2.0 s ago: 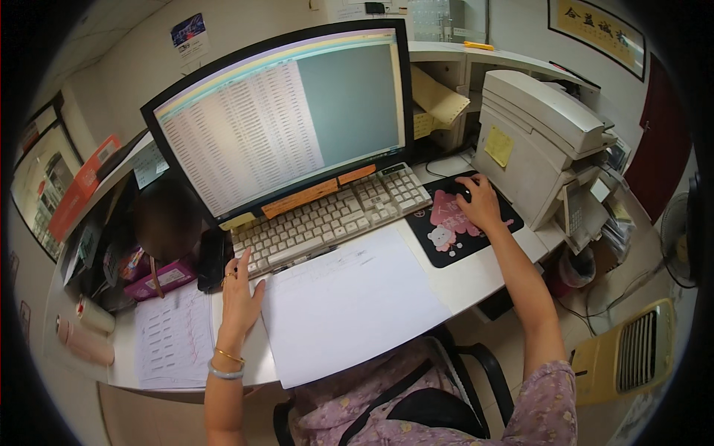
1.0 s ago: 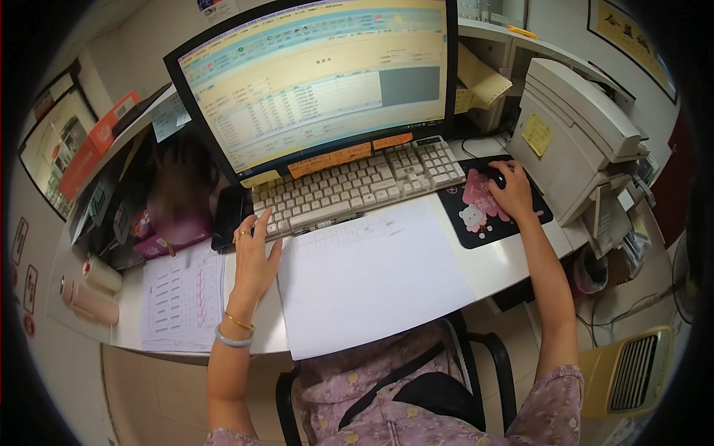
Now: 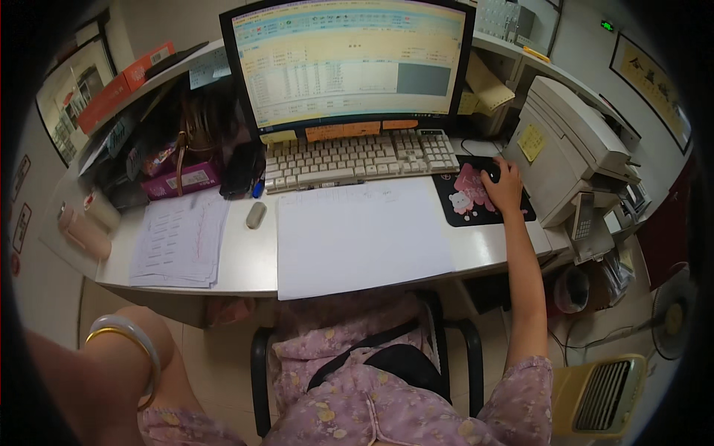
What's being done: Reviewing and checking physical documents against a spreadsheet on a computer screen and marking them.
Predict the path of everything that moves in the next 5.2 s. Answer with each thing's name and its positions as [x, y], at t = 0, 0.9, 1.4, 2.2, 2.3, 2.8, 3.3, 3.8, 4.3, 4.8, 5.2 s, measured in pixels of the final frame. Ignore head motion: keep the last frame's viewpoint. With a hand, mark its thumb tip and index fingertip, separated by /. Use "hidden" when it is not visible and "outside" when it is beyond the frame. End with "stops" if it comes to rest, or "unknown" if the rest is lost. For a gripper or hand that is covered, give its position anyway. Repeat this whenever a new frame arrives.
black computer mouse: [492, 172] [489, 173] [486, 171] [492, 173] [490, 172] [485, 174] [480, 175] [479, 177] [478, 176] [488, 173] [488, 173]
grey eraser: [255, 215] [255, 215] [255, 215] [243, 214] [218, 215] [213, 221] stops
left hand: [114, 321]/[105, 292] [236, 262]/[233, 239] [212, 277]/[212, 258] [244, 227]/[235, 205] [224, 225]/[214, 203] [306, 289]/[307, 245] [296, 305]/[316, 276] [430, 401]/[469, 399] [350, 298]/[347, 254] stops
right hand: [480, 174]/[492, 159] [484, 175]/[493, 159] [478, 173]/[487, 157] [483, 174]/[490, 159] [481, 174]/[489, 158] [474, 175]/[479, 159] [471, 177]/[472, 162] [471, 178]/[469, 166] [469, 179]/[467, 166] [459, 170]/[454, 161] [377, 216]/[370, 209]

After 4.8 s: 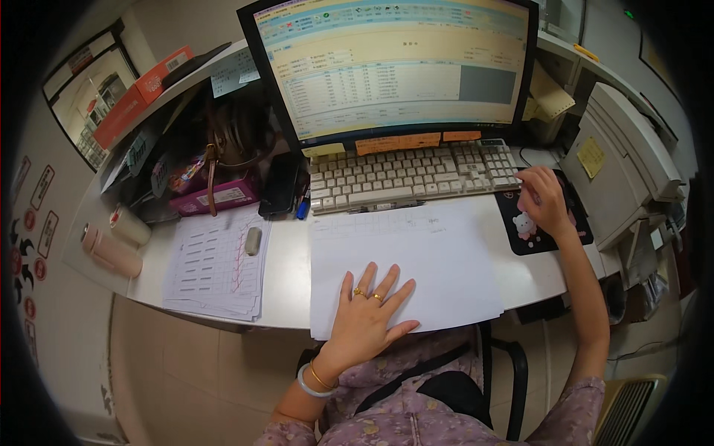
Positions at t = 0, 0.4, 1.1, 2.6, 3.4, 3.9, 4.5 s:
left hand: [413, 325]/[408, 284] [410, 324]/[405, 285] [391, 286]/[385, 255] [385, 289]/[383, 257] [400, 348]/[408, 294] [403, 344]/[409, 294] [411, 346]/[413, 293]
right hand: [523, 186]/[518, 176] [437, 237]/[429, 229] [439, 236]/[432, 230] [456, 217]/[451, 211] [458, 218]/[452, 214] [419, 218]/[413, 211] [404, 212]/[403, 210]

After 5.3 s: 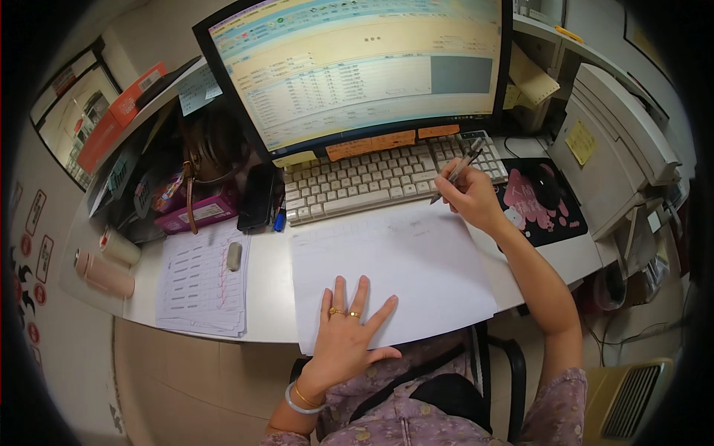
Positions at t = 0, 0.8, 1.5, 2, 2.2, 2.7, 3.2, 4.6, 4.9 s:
clear pen with black grip: [459, 169] [469, 188] [462, 191] [461, 193] [459, 195] [457, 204] [457, 198] [463, 187] [466, 186]
right hand: [435, 183]/[441, 188] [428, 183]/[430, 188] [426, 187]/[427, 191] [424, 189]/[424, 198] [428, 184]/[425, 202] [423, 190]/[420, 207] [418, 190]/[416, 202] [417, 186]/[418, 195] [425, 175]/[421, 198]

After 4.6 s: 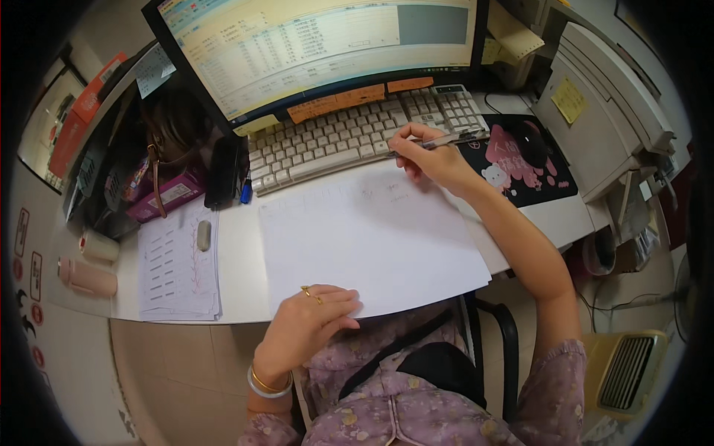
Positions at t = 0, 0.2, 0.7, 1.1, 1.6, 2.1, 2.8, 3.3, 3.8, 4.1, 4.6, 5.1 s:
clear pen with black grip: [441, 142] [443, 138] [459, 138] [441, 173] [433, 173] [439, 174] [438, 176] stops
mostly blank white paper sheet: [370, 242] [371, 239] [343, 224] [209, 255] [178, 298] [177, 291] [177, 273] stops
left hand: [351, 326]/[352, 306] [352, 323]/[350, 300] [279, 274]/[280, 268] [131, 317]/[124, 311] [156, 351]/[147, 336] [162, 334]/[152, 317] [171, 332]/[157, 310] [315, 339]/[322, 318] [355, 341]/[370, 321] [373, 332]/[385, 313] [374, 330]/[392, 307] [370, 326]/[389, 303]
right hand: [390, 142]/[393, 152] [398, 129]/[395, 155] [411, 126]/[420, 144] [400, 184]/[408, 181] [393, 188]/[398, 182] [400, 187]/[404, 181] [399, 190]/[404, 183] [399, 201]/[401, 187] [401, 201]/[400, 186] [400, 203]/[398, 188] [402, 203]/[403, 187] [403, 199]/[403, 185]

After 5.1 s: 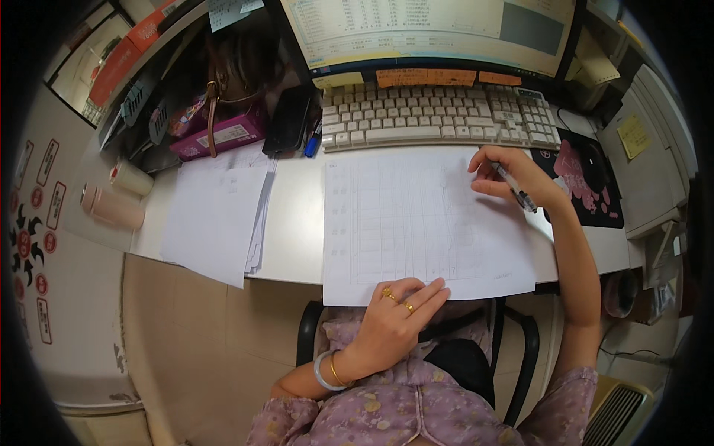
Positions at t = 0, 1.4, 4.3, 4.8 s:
clear pen with black grip: [510, 182] [504, 183] [491, 177] [496, 180]

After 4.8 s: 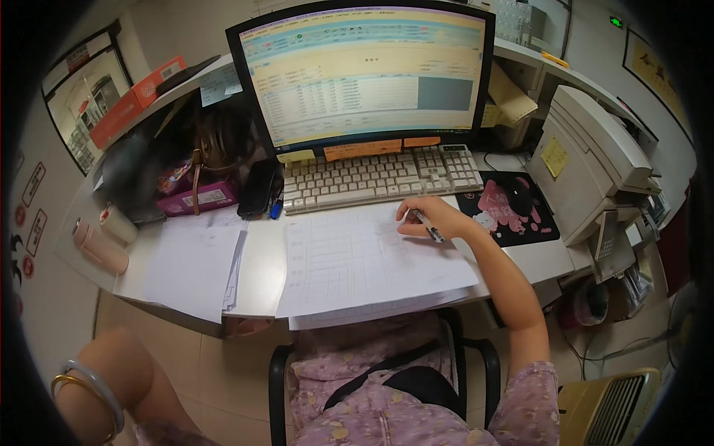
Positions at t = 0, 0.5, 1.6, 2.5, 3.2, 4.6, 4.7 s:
clear pen with black grip: [425, 223] [424, 231] [412, 256] [416, 242] stops
right hand: [398, 233]/[399, 222] [406, 257]/[397, 223] [404, 258]/[404, 241] [402, 245]/[400, 228] stops

